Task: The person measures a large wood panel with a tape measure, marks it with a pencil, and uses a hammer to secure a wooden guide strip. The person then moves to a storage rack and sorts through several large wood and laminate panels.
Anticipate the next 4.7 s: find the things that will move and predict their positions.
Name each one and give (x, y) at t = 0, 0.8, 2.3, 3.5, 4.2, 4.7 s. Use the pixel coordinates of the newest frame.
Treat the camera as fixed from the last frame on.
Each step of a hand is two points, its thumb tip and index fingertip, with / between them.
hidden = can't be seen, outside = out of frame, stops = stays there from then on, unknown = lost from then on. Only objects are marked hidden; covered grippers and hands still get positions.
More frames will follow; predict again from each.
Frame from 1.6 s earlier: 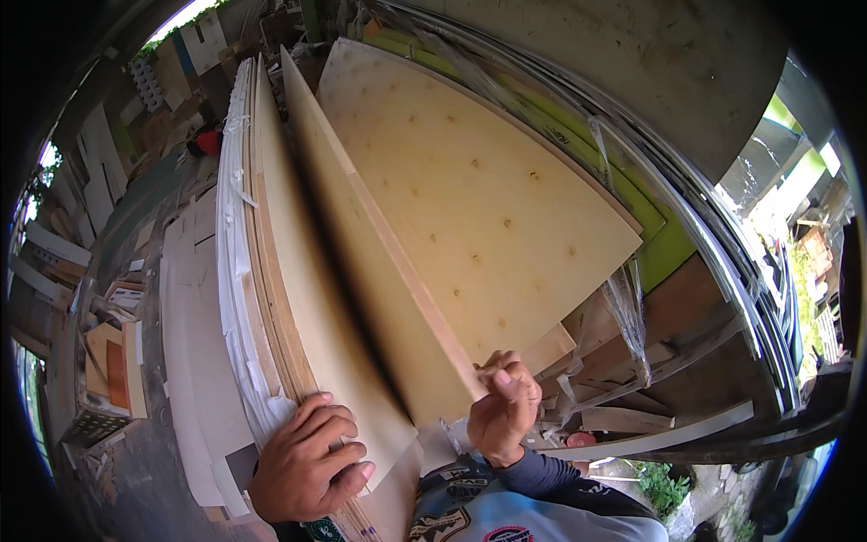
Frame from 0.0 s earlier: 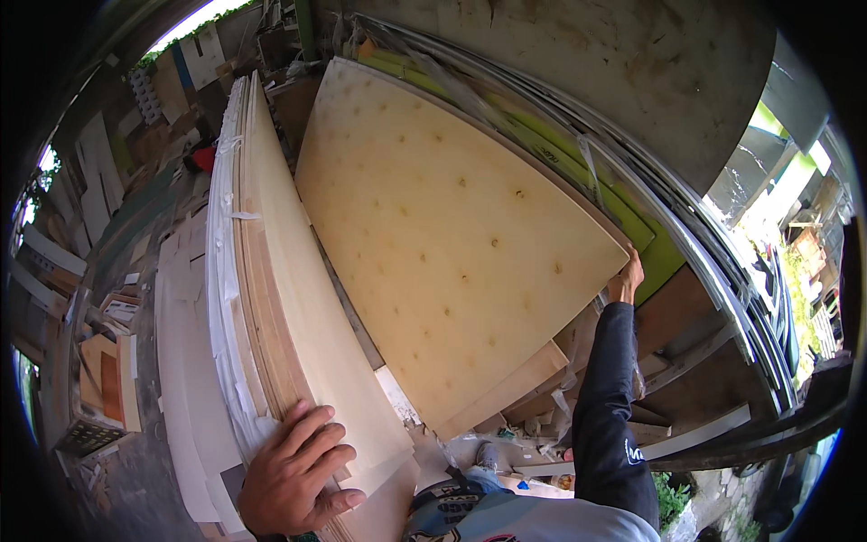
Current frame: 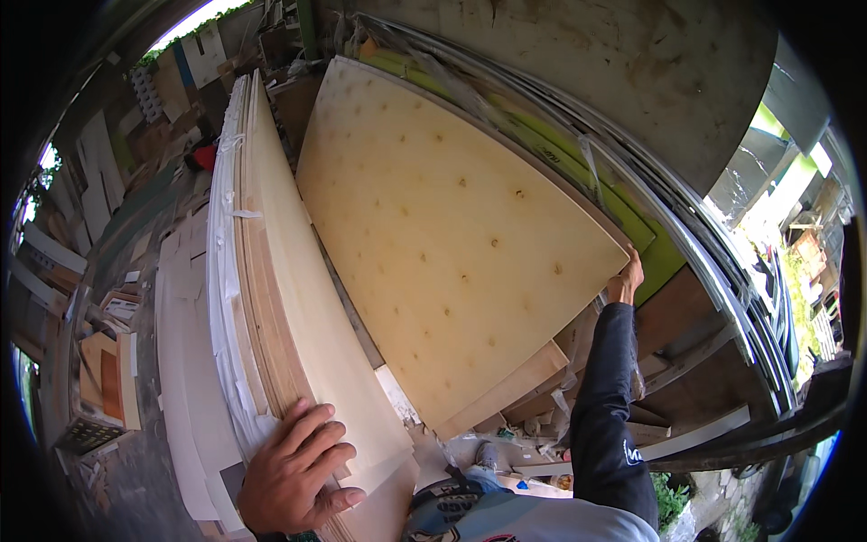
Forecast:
knotty yellow plywood sheet: (447, 237) (420, 247) (285, 273) (310, 290) hidden hidden
narrow orange-brown plywood panel: hidden hidden (392, 280) (375, 298) (314, 308) (318, 322)
left hand: (371, 499)/(348, 456) (370, 496)/(350, 454) (396, 501)/(374, 433) (374, 508)/(354, 445) (372, 506)/(353, 447) (364, 507)/(343, 453)
right hand: (628, 245)/(625, 245) (578, 317)/(573, 321) (456, 349)/(450, 352) (466, 428)/(471, 418) (397, 431)/(405, 442) (412, 404)/(410, 411)

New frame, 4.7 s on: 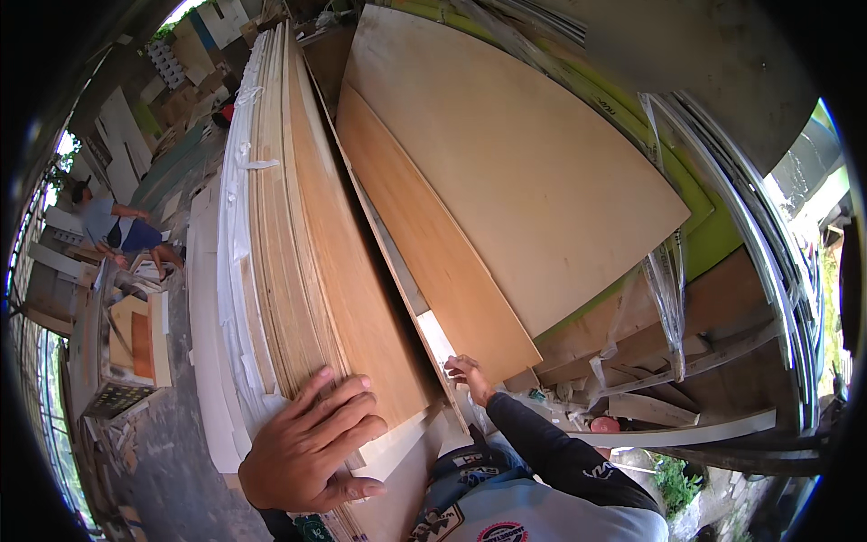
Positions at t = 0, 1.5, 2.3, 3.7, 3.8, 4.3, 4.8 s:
narrow orange-brown plywood panel: (352, 278) (343, 259) (334, 259) hidden hidden hidden hidden
narrow orange plywood panel: (433, 244) (433, 244) (429, 229) (326, 248) (312, 242) hidden hidden
large pale plywood sheet: (515, 163) (511, 159) (509, 141) (395, 230) (381, 229) (373, 231) (381, 243)
stack of plywood and white panels: (271, 257) (261, 252) (261, 259) (284, 232) (281, 239) (286, 245) (298, 228)
left hand: (393, 492)/(374, 428) (387, 491)/(372, 435) (393, 482)/(379, 430) (396, 487)/(380, 428) (394, 484)/(380, 419) (408, 479)/(406, 400) (409, 475)/(394, 419)
right hand: (450, 362)/(447, 368) (662, 219)/(691, 232) (671, 214)/(673, 229) (458, 389)/(437, 369) (446, 391)/(422, 379) (441, 387)/(420, 388) (444, 372)/(425, 379)

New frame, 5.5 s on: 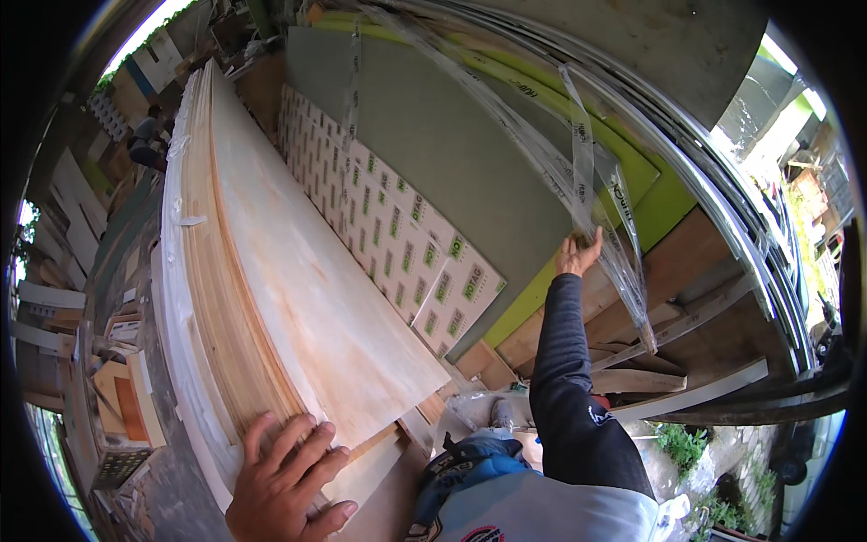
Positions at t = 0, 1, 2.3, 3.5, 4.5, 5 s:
large pale plywood sheet: (312, 278) (312, 268) (314, 273) (284, 272) (302, 301) (296, 297)
gray-green laminate sheet: (454, 149) (454, 149) (454, 149) (454, 149) (458, 151) (421, 161)
clear printed plastic film strip: (583, 203) (671, 141) (588, 95) (567, 91) (503, 263) (503, 263)
stack of plywood and white panels: (206, 291) (212, 291) (217, 292) (209, 295) (217, 316) (220, 310)
left hand: (358, 510)/(336, 461) (364, 510)/(346, 462) (371, 505)/(352, 454) (373, 499)/(358, 446) (367, 499)/(352, 447) (371, 497)/(359, 445)
right hand: (595, 228)/(588, 229) (715, 149)/(727, 180) (702, 169)/(701, 157) (675, 184)/(700, 162) (580, 182)/(584, 184) (555, 198)/(558, 196)

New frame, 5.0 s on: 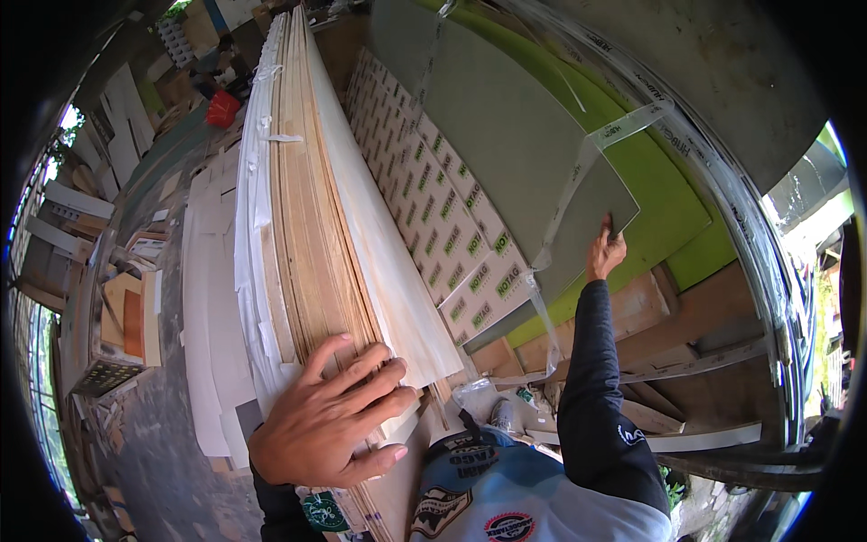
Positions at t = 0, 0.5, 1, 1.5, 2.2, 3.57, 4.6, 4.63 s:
large pale plywood sheet: (379, 237) (371, 242) (365, 263) (363, 243) (358, 242) hidden hidden hidden
gray-green laminate sheet: (508, 149) (505, 169) (533, 203) (557, 201) (553, 199) (500, 179) stops
left hand: (403, 451)/(403, 396) (407, 446)/(403, 397) (402, 446)/(404, 398) (401, 447)/(393, 402) (404, 445)/(403, 396) (418, 436)/(417, 395) (412, 433)/(413, 393) (412, 433)/(413, 392)
right hand: (609, 216)/(611, 216) (617, 248)/(611, 248) (677, 330)/(672, 322) (684, 331)/(678, 325) (683, 337)/(681, 327) (688, 265)/(708, 262) (681, 266)/(703, 265) (681, 267)/(703, 266)

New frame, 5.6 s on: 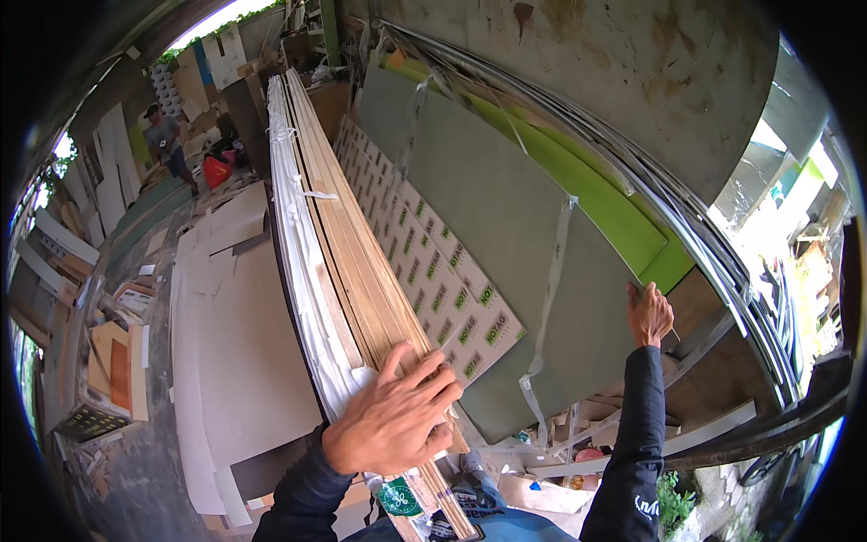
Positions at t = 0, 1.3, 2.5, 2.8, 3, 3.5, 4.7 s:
gray-green laminate sheet: (515, 237) (576, 332) (566, 291) (560, 279) (557, 277) (539, 275) (550, 283)
clear printed plastic film strip: (553, 285) (553, 285) (619, 411) (613, 358) (602, 341) (590, 347) hidden
stack of plywood and white panels: (336, 264) (344, 292) (328, 281) (323, 274) (323, 276) (326, 274) (337, 272)
left hand: (446, 429)/(448, 391) (440, 430)/(447, 387) (431, 433)/(433, 402) (435, 431)/(431, 403) (434, 430)/(429, 405) (438, 426)/(437, 403) (454, 424)/(454, 399)
right hand: (631, 286)/(647, 296) (727, 487)/(738, 495) (703, 361)/(715, 362) (660, 280)/(672, 280) (652, 273)/(665, 272) (636, 274)/(652, 284) (723, 457)/(729, 468)

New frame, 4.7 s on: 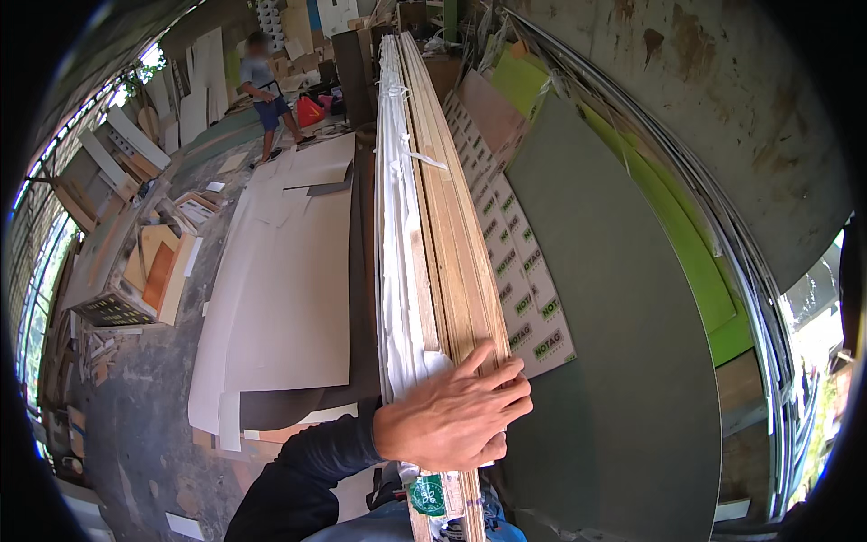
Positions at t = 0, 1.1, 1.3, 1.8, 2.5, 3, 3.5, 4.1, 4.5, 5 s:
gray-green laminate sheet: (616, 318) (627, 357) (626, 359) (631, 371) (629, 369) (628, 366) (634, 353) (632, 358) (635, 369) (634, 370)
right hand: outside (705, 535)/(710, 538) (705, 531)/(711, 531) outside/(705, 536) (716, 519)/(714, 522) (706, 515)/(719, 511) (704, 503)/(729, 486) (711, 470)/(717, 477) stops

